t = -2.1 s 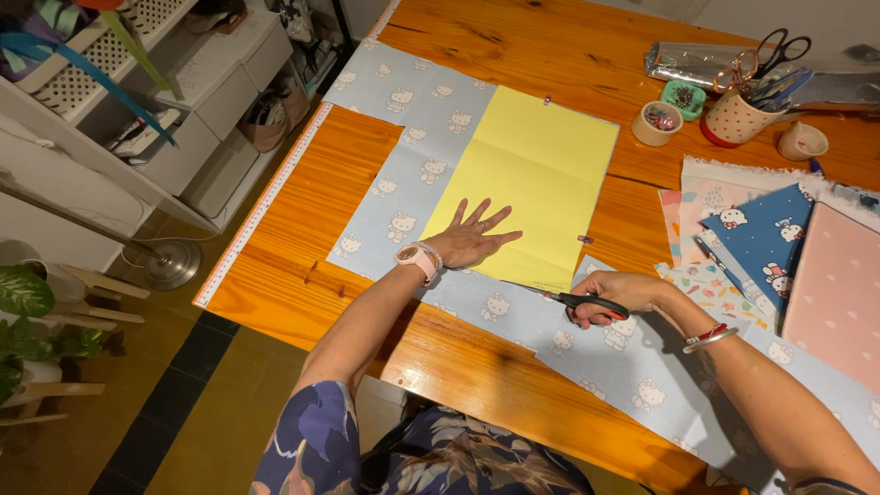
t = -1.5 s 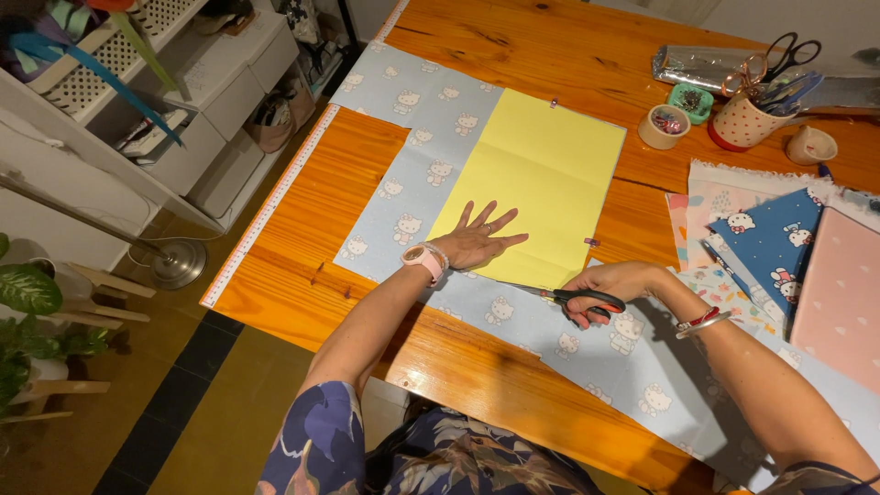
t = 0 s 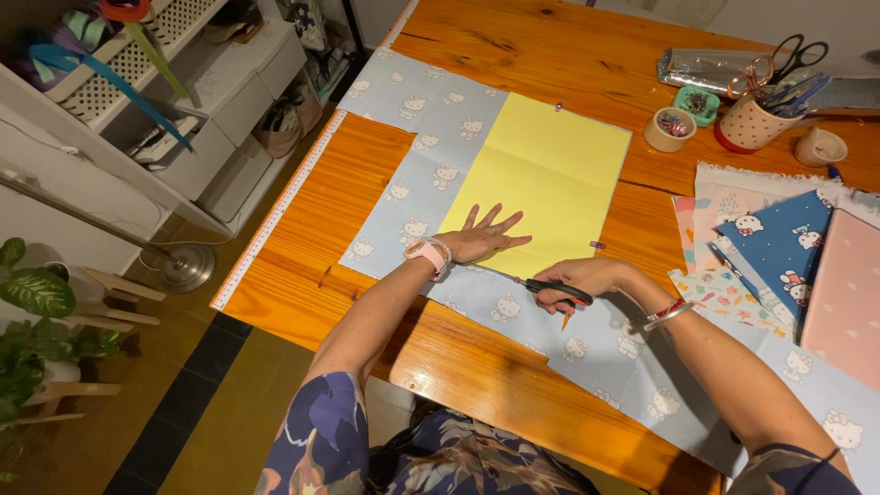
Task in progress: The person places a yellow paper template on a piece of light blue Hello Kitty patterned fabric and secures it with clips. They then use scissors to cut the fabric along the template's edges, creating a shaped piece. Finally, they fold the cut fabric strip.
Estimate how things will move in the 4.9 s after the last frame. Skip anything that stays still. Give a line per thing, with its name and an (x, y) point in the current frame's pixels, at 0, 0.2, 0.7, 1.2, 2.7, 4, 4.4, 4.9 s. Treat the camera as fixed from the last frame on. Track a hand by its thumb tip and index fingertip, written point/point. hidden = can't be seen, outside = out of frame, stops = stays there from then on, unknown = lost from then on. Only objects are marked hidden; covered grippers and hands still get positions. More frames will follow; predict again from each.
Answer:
black and red scissors: (539, 286) (536, 286) (517, 282) (512, 280) (496, 273) (463, 308) (460, 296) (459, 292)
left hand: (511, 240)/(532, 239) (510, 240)/(534, 238) (504, 237)/(529, 237) (478, 249)/(524, 223) (483, 245)/(507, 205) (501, 226)/(521, 202) (493, 246)/(509, 205) (486, 251)/(507, 203)
right hand: (534, 303)/(552, 310) (531, 304)/(551, 310) (510, 296)/(531, 306) (507, 297)/(528, 303) (488, 289)/(511, 296) (446, 297)/(446, 329) (444, 287)/(445, 320) (444, 282)/(444, 312)

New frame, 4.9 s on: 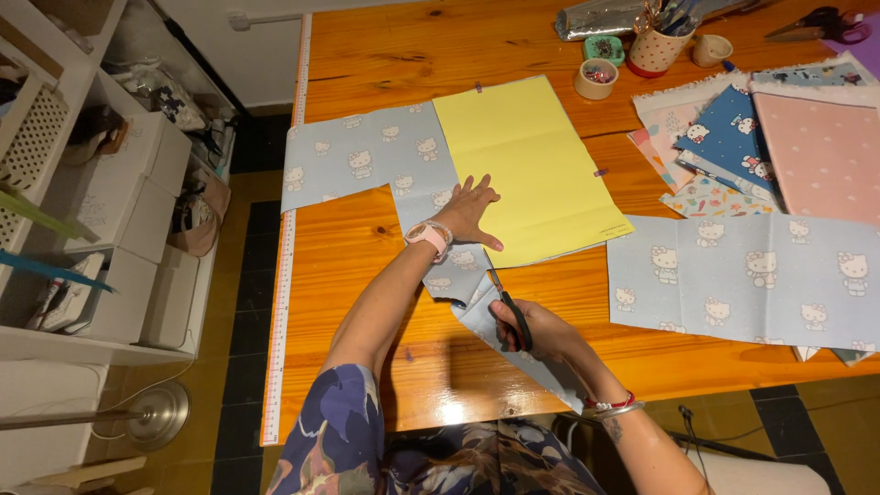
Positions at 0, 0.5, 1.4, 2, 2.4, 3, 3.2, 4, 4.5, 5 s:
black and red scissors: (506, 302) (505, 296) (493, 274) (488, 257) (488, 252) (485, 235) (485, 229) (485, 218) (478, 205) (475, 195)
left hand: (504, 254)/(496, 201) (503, 241)/(497, 201) (490, 231)/(492, 179) (487, 210)/(493, 178) (486, 204)/(493, 178) (464, 179)/(494, 176) (465, 176)/(494, 176) (472, 176)/(481, 147) (472, 164)/(484, 150) (457, 158)/(482, 151)
right hand: (489, 300)/(500, 328) (484, 292)/(497, 321) (473, 266)/(483, 292) (469, 249)/(480, 277) (467, 245)/(481, 273) (463, 228)/(483, 258) (462, 225)/(485, 255) (464, 215)/(483, 242) (458, 200)/(473, 229) (454, 190)/(471, 219)

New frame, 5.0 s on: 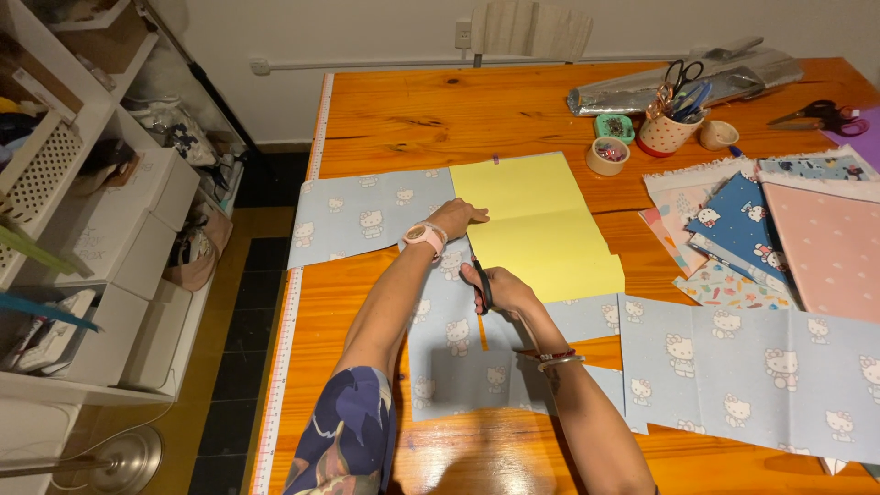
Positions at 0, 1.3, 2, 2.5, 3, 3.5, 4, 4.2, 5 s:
black and red scissors: (478, 271) (472, 256) (467, 240) (465, 234) (464, 229) (463, 227) (459, 223) stops
light blue Hello Kitty fabric with dark blue reverse: (411, 214) (411, 214) (411, 214) (411, 214) (411, 214) (411, 214) (422, 212) (420, 205) (424, 197)
left hand: (461, 224)/(486, 219) (452, 208)/(472, 211) (453, 200)/(473, 202) (450, 204)/(471, 205) (445, 206)/(470, 205) (439, 186)/(436, 176) (433, 166)/(433, 168) (431, 160)/(431, 162) (441, 154)/(441, 154)
right hand: (458, 266)/(474, 295) (452, 247)/(462, 278) (449, 234)/(460, 266) (445, 226)/(456, 254) (444, 221)/(456, 248) (446, 220)/(456, 247) (444, 221)/(453, 242) (445, 225)/(451, 242) (440, 228)/(447, 243)

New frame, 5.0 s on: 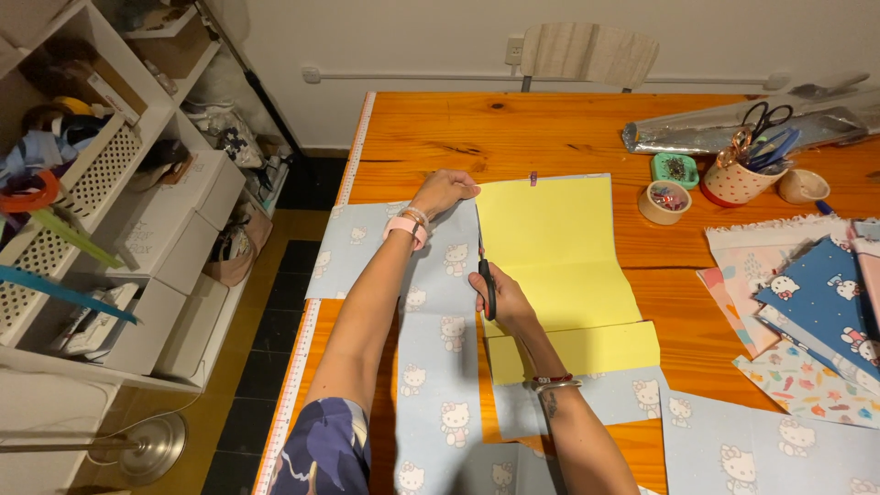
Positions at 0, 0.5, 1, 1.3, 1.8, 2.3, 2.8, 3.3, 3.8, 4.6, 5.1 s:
black and red scissors: (485, 271) (484, 263) (484, 258) (481, 249) (537, 224) (538, 400) (533, 450) (581, 443) (735, 476) (554, 465) (508, 459)
light blue Hello Kitty fabric with dark blue reverse: (443, 279) (442, 278) (440, 278) (439, 283) (475, 281) (446, 319) (445, 399) (564, 341) (501, 309) (614, 290) (594, 321)
left hand: (478, 189)/(478, 189) (472, 189)/(477, 189) (469, 188)/(479, 184) (468, 193)/(467, 171) (496, 149)/(484, 123) (458, 365)/(407, 308) (457, 344)/(444, 313) (605, 289)/(574, 253) (487, 346)/(481, 328) (515, 257)/(465, 252) (472, 366)/(470, 354)
right hand: (468, 273)/(475, 288) (466, 266)/(473, 278) (466, 261)/(473, 273) (464, 252)/(469, 265) (512, 239)/(528, 237) (523, 432)/(542, 413) outside/(528, 474) (538, 461)/(558, 445) outside/(681, 490) (522, 493)/(523, 453) (486, 482)/(482, 450)

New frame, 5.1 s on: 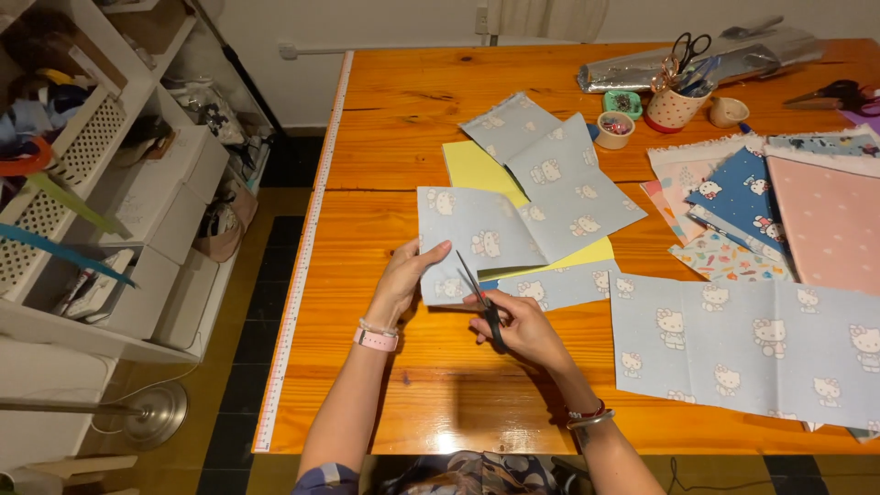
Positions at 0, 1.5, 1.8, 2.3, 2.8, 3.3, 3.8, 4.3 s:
black and red scissors: (485, 305) (482, 300) (476, 299) (471, 298) (472, 286) (474, 277) (467, 280) (466, 279)
light blue Hello Kitty fabric with dark blue reverse: (550, 199) (529, 199) (527, 204) (525, 203) (525, 203) (525, 201) (522, 196) (514, 193)
left hand: (453, 241)/(451, 241) (436, 244)/(442, 237) (429, 221)/(435, 217) (426, 217)/(428, 212) (425, 207)/(427, 204) (431, 213)/(432, 205) (417, 190)/(415, 198) (413, 198)/(407, 209)
right hand: (469, 324)/(464, 301) (472, 303)/(459, 314) (465, 310)/(453, 316) (454, 304)/(449, 313) (455, 293)/(447, 304) (456, 284)/(449, 297) (443, 290)/(442, 301) (445, 288)/(443, 299)

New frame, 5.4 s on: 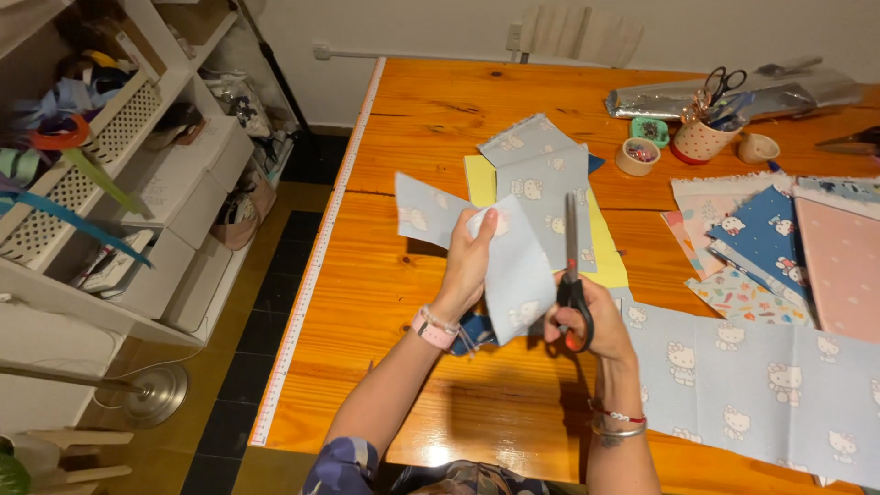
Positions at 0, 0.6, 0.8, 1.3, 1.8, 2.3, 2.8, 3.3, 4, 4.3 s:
black and red scissors: (572, 282) (613, 274) (598, 274) stops
light blue Hello Kitty fabric with dark blue reverse: (529, 186) (532, 210) (542, 162) (531, 232) (500, 289) (478, 280) (476, 305) (473, 310) (478, 305) (480, 298)
narrow light blue fabric strip: (517, 272) (596, 352) stops
left hand: (490, 210)/(493, 216) (513, 201)/(494, 176) (516, 121)/(519, 111) (490, 230)/(503, 202) (457, 343)/(484, 334) (417, 342)/(439, 319) (367, 275)/(385, 303) (306, 305)/(298, 267) (439, 429)/(465, 362) (416, 387)/(428, 350)
right hand: (552, 320)/(545, 285) (607, 296)/(630, 275) (599, 296)/(614, 289) (594, 296)/(596, 294) (588, 239)/(578, 234) (504, 190)/(510, 182) (544, 240)/(503, 231) (467, 334)/(452, 305) (538, 341)/(521, 332) (499, 421)/(484, 352)

